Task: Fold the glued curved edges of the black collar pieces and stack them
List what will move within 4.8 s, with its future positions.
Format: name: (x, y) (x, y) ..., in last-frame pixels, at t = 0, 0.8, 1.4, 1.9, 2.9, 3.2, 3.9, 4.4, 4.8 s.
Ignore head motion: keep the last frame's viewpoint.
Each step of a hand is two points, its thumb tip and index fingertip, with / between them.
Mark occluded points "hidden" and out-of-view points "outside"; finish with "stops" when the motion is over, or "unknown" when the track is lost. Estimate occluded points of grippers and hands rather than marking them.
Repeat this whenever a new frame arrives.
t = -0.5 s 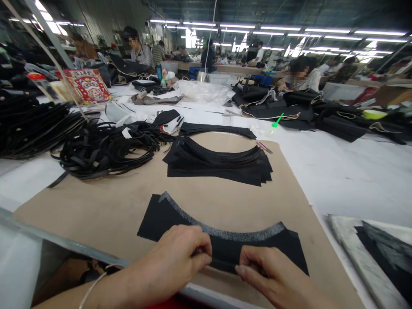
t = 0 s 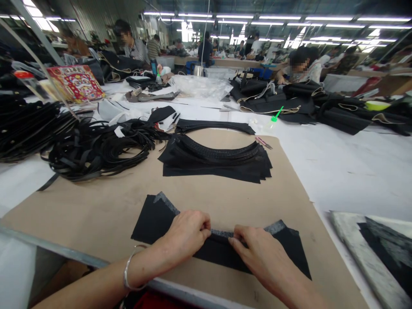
narrow black fabric strip: (219, 239) (218, 239) (217, 238) (217, 238) (208, 234) (209, 234) (215, 237) stops
left hand: (207, 231)/(209, 236) (206, 229)/(209, 233) (205, 230)/(208, 233) (203, 230)/(206, 222) (202, 252)/(232, 242) (208, 251)/(234, 243) (227, 257)/(243, 243) (229, 258)/(245, 245) (232, 262)/(243, 244)
right hand: (235, 236)/(238, 249) (233, 235)/(234, 246) (232, 236)/(234, 246) (232, 238)/(238, 241) (258, 238)/(261, 246) (255, 236)/(262, 241) (280, 236)/(279, 234) (285, 231)/(281, 232) (289, 230)/(283, 233)

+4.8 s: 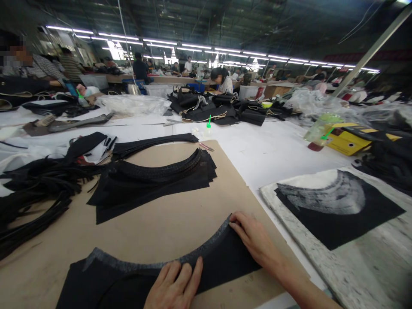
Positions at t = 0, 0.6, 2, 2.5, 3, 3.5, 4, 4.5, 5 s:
narrow black fabric strip: (174, 269) (171, 269) (167, 273) (168, 272) (166, 272) stops
left hand: (195, 287)/(201, 259) (193, 282)/(201, 259) (110, 276)/(119, 269) (108, 277)/(119, 270) (110, 274)/(112, 265) (95, 265)/(99, 260) (95, 266)/(98, 259) (91, 264)/(91, 256) (84, 273)/(99, 266)
right hand: (233, 222)/(231, 227) (232, 221)/(230, 223) (186, 276)/(165, 274) (187, 275)/(163, 274) (177, 277)/(153, 275) (148, 288)/(123, 279) (145, 283)/(122, 279) (144, 281)/(122, 281) (126, 288)/(103, 274)

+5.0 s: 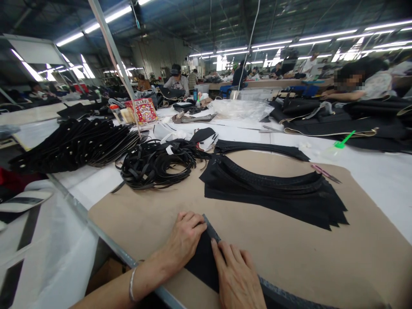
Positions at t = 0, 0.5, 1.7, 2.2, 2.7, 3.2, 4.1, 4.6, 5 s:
black collar piece with glued curved edge: (267, 297) (263, 295) (262, 291) (262, 291) (261, 290) (254, 285) (224, 269) stops
left hand: (202, 229)/(209, 232) (202, 223)/(216, 222) (201, 220)/(208, 228) (193, 212)/(205, 221) (191, 224)/(205, 227) (193, 232)/(206, 230) (193, 234)/(204, 230) (192, 234)/(202, 229) (187, 231)/(201, 226)
right hand: (225, 268)/(212, 240) (216, 239)/(215, 227) (222, 244)/(208, 235) (220, 243)/(207, 231) (219, 242)/(207, 232) (212, 227)/(205, 227) (208, 221)/(203, 224) (208, 214)/(204, 222) (207, 224)/(203, 224)

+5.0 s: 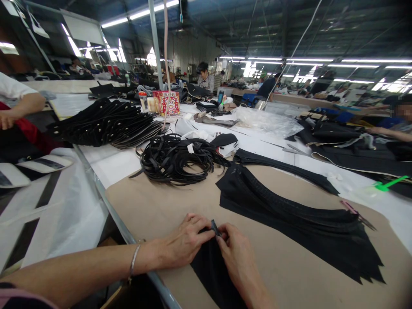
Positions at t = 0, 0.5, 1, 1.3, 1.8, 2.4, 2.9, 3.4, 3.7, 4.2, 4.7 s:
black collar piece with glued curved edge: (237, 294) (236, 297) (236, 296) (239, 297) (240, 297) (246, 300) (247, 300) (245, 297) (246, 298) outside outside
left hand: (201, 239)/(217, 238) (199, 239)/(213, 239) (196, 234)/(212, 232) (196, 235)/(212, 232) (196, 234)/(211, 231) (194, 231)/(212, 230) (195, 231)/(208, 229) (192, 234)/(207, 229) (193, 230)/(208, 226) (196, 221)/(207, 223) (209, 232)/(220, 239)
right hand: (222, 237)/(217, 235) (219, 237)/(217, 237) (219, 235)/(214, 235) (219, 238)/(211, 233) (217, 238)/(208, 230) (217, 246)/(210, 227) (218, 247)/(209, 226) (214, 252)/(202, 228) (209, 248)/(201, 226) (219, 243)/(216, 230) (224, 253)/(220, 250)

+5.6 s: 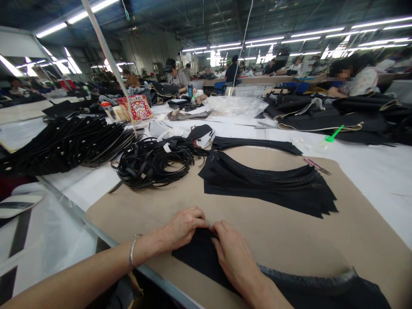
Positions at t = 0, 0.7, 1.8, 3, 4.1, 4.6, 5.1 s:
black collar piece with glued curved edge: (259, 283) (262, 283) (265, 286) stops
left hand: (194, 224)/(212, 231) (193, 227)/(213, 232) (201, 230)/(215, 235) (205, 234)/(212, 241) (205, 249)/(227, 247) (219, 256)/(238, 254) (220, 262)/(240, 258)
right hand: (218, 239)/(211, 235) (223, 243)/(215, 243) (224, 247)/(217, 249) (226, 247)/(218, 247) (241, 259)/(232, 263) (245, 261)/(238, 267) (260, 272)/(253, 278)

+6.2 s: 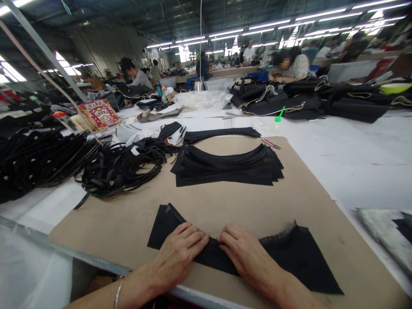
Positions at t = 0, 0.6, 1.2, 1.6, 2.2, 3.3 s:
black collar piece with glued curved edge: (225, 255) (225, 261) (228, 263) (229, 263) (226, 263) (223, 261)
left hand: (193, 247)/(211, 239) (201, 251)/(218, 240) (202, 249)/(219, 244) (219, 262)/(237, 250) (216, 254)/(232, 252) (237, 259)/(251, 259)
right hand: (222, 243)/(219, 249) (223, 247)/(220, 252) (241, 253)/(239, 261) (242, 254)/(241, 262) (243, 254)/(243, 261) (257, 258)/(257, 261)

